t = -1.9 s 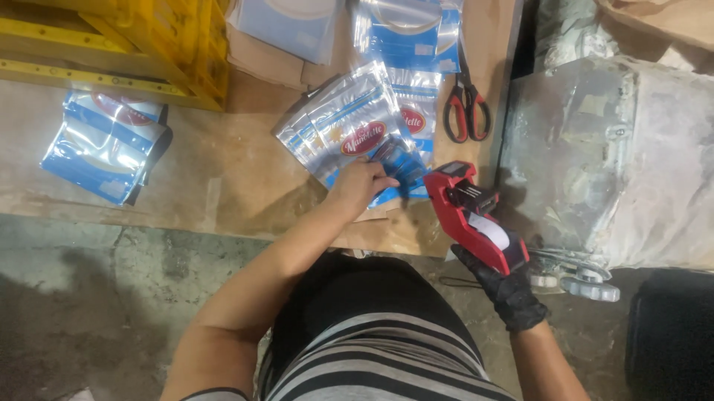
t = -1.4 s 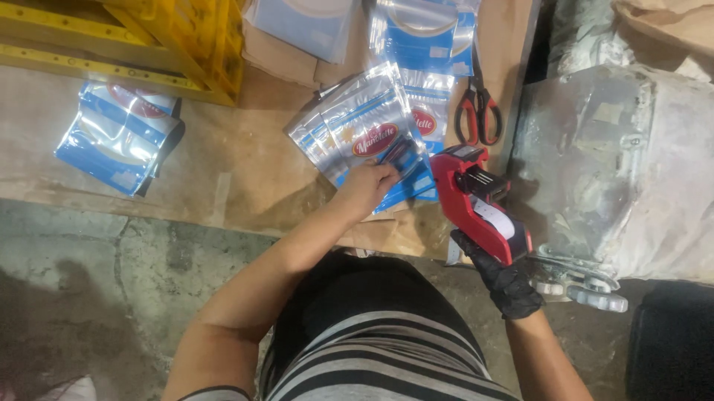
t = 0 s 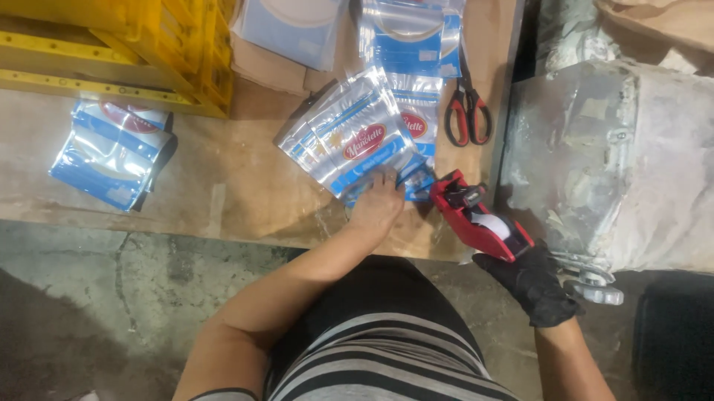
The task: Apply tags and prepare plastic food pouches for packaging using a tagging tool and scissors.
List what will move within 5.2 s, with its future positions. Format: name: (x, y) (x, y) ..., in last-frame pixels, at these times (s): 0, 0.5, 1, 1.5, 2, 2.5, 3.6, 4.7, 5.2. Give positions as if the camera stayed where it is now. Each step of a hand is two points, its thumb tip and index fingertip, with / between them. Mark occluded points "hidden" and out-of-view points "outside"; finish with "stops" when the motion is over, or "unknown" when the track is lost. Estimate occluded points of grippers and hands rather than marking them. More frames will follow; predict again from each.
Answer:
red label gun: (477, 218) (474, 229) (443, 222) (488, 236) (456, 235) (497, 249) (471, 196) (480, 141) (480, 141)
stack of blue and silver pouches: (355, 140) (353, 145) (352, 145) (359, 144) (371, 142) (387, 137) (416, 111) (367, 71) (365, 72)
left hand: (396, 200)/(397, 183) (393, 191)/(379, 186) (384, 187)/(400, 164) (384, 198)/(394, 182) (400, 207)/(402, 184) (392, 198)/(400, 184) (358, 206)/(396, 157) (359, 136)/(333, 88) (341, 125)/(330, 115)
right hand: (480, 264)/(494, 219) (461, 257)/(467, 234) (444, 260)/(463, 222) (469, 269)/(484, 241) (447, 272)/(460, 239) (477, 287)/(489, 267) (466, 232)/(492, 208) (402, 155)/(411, 123) (408, 127)/(413, 107)

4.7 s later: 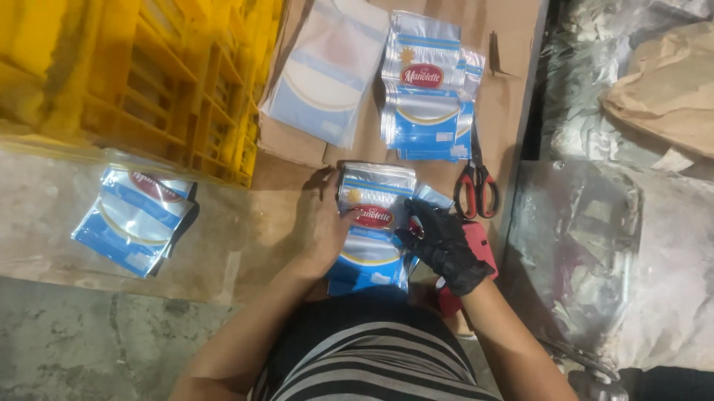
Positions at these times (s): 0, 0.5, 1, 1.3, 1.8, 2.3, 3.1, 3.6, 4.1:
stack of blue and silver pouches: (373, 228) (370, 215) (367, 250) stops
small bunch of blue and silver pouches: hidden hidden (380, 216) (388, 219) (396, 215) (399, 215) (399, 215) (400, 219) (414, 209)
left hand: (358, 211)/(336, 168) (341, 196)/(330, 184) (358, 204)/(349, 201) (367, 191)/(368, 188) (358, 187)/(337, 166) (369, 184)/(372, 175) (348, 165)/(343, 158) (371, 167)/(380, 170) (362, 194)/(337, 164)
right hand: (399, 233)/(410, 201) (407, 206)/(414, 185) (398, 206)/(403, 185) (412, 197)/(414, 183) (418, 194)/(421, 196) (417, 189)/(426, 170) (421, 187)/(426, 167) (424, 188)/(429, 167) (455, 188)/(463, 178)

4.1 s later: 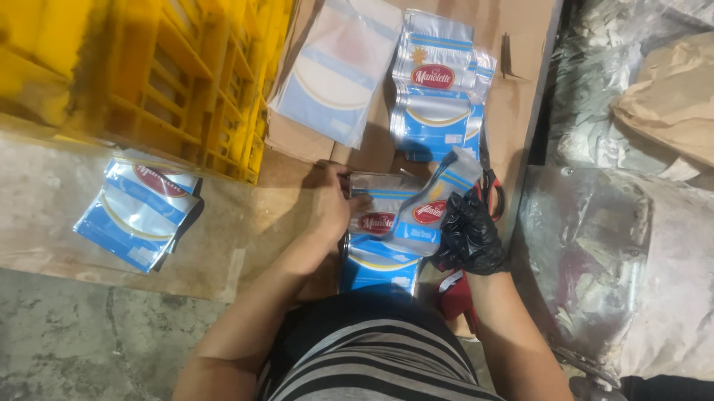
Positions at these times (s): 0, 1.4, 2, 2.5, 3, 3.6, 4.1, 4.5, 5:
small bunch of blue and silver pouches: (418, 217) (441, 176) (441, 186) (441, 228) (435, 271) (416, 319) (385, 317) (384, 320) (390, 268)
left hand: (368, 201)/(344, 170) (392, 167)/(388, 158) (387, 164)/(388, 158) (401, 209)/(401, 201) (395, 243)/(401, 237) (371, 316)/(390, 277) (337, 324)/(351, 306) (341, 312)/(351, 277) (354, 251)/(362, 246)
right hand: (460, 199)/(468, 189) (482, 179)/(479, 167) (476, 197)/(487, 181) (481, 255)/(499, 220) (477, 298)/(496, 259) (463, 331)/(476, 300) (437, 328)/(439, 310) (448, 335)/(441, 291) (440, 277)/(437, 250)

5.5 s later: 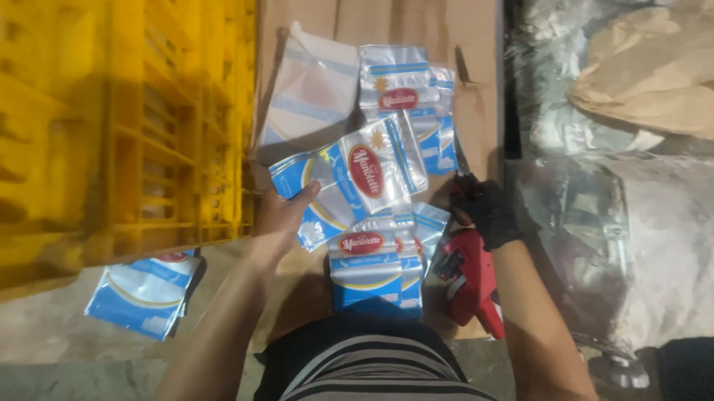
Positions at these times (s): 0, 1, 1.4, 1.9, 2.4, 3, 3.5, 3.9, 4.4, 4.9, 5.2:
red and black scissors: (465, 184) (469, 225) (419, 241) (420, 245) (420, 247) (420, 245) (422, 249) (425, 247) stops
small bunch of blue and silver pouches: (349, 180) (328, 149) (364, 177) (368, 181) (369, 182) (373, 186) (381, 196) (387, 203) (391, 205) (389, 214) (386, 216)
left hand: (314, 186)/(313, 177) (294, 176)/(284, 160) (322, 193)/(323, 182) (328, 195)/(326, 186) (329, 196)/(325, 186) (332, 197)/(326, 184) (341, 202)/(340, 190) (347, 207)/(346, 200) (350, 208)/(351, 204) (354, 215)/(354, 209) (354, 216)/(355, 212)
right hand: (456, 199)/(461, 191) (488, 245)/(478, 244) (431, 261)/(413, 247) (434, 272)/(419, 256) (433, 275)/(421, 261) (431, 271)/(414, 256) (431, 265)/(414, 261) (431, 277)/(418, 257) (432, 263)/(415, 266) (433, 272)/(419, 266) (431, 270)/(420, 272)

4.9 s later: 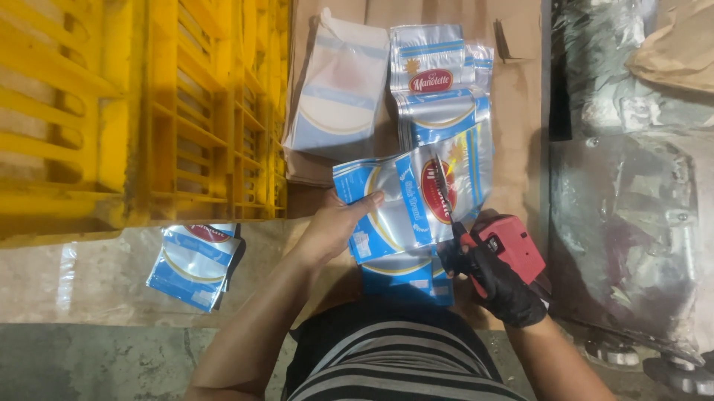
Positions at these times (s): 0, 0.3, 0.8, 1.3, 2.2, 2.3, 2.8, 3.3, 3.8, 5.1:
red and black scissors: (457, 228) (455, 229) (453, 230) (446, 231) (459, 246) (458, 248) (459, 254) (460, 259) (456, 259) (462, 264)
small bunch of blue and silver pouches: (415, 197) (412, 199) (404, 206) (406, 213) (407, 240) (407, 241) (408, 244) (408, 254) (403, 256) (410, 261)
left hand: (380, 198)/(380, 192) (379, 199)/(380, 195) (379, 203)/(378, 195) (412, 189)/(406, 135) (414, 214)/(445, 173) (414, 216)/(447, 175) (415, 223)/(445, 181) (413, 232)/(443, 185) (409, 239)/(441, 193) (411, 236)/(428, 199)
right hand: (461, 256)/(446, 250) (458, 255)/(447, 257) (458, 250)/(441, 233) (455, 258)/(441, 253) (475, 261)/(474, 230) (464, 268)/(470, 227) (455, 290)/(459, 248) (472, 285)/(475, 240) (466, 282)/(478, 223) (471, 284)/(458, 263)

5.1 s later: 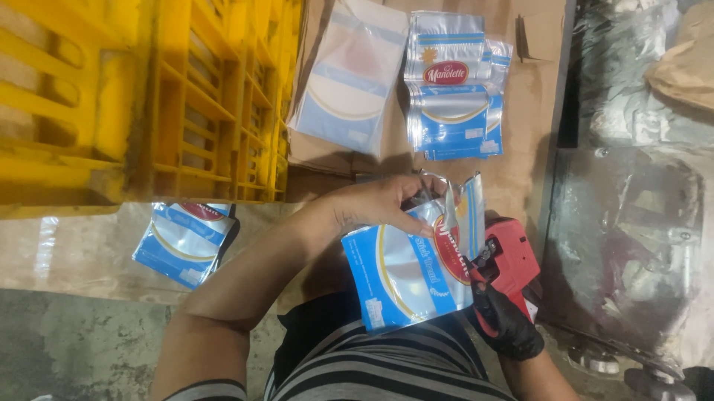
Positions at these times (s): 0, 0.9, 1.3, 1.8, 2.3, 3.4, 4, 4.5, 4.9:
red and black scissors: (469, 264) (465, 259) (461, 265) (461, 267) (463, 258) (530, 249) (508, 197) (514, 193) hidden
small bunch of blue and silver pouches: (422, 260) (419, 259) (410, 255) (412, 261) (419, 256) (211, 291) (165, 252) stops
silver pouch top pieces with zip strip: hidden hidden hidden hidden hidden (432, 175) (432, 175) (427, 172) (437, 94)
left hand: (426, 234)/(447, 198) (423, 234)/(452, 203) (415, 230)/(440, 197) (417, 238)/(446, 205) (423, 228)/(449, 199) (177, 273)/(169, 254) (234, 261)/(192, 250) (383, 240)/(355, 197) (381, 231)/(361, 200)
right hand: (475, 285)/(464, 263) (476, 279)/(465, 261) (479, 290)/(465, 246) (469, 299)/(459, 275) (467, 281)/(461, 260) (524, 243)/(512, 242) (500, 206)/(501, 206) (442, 192)/(449, 197) (469, 170)/(477, 144)

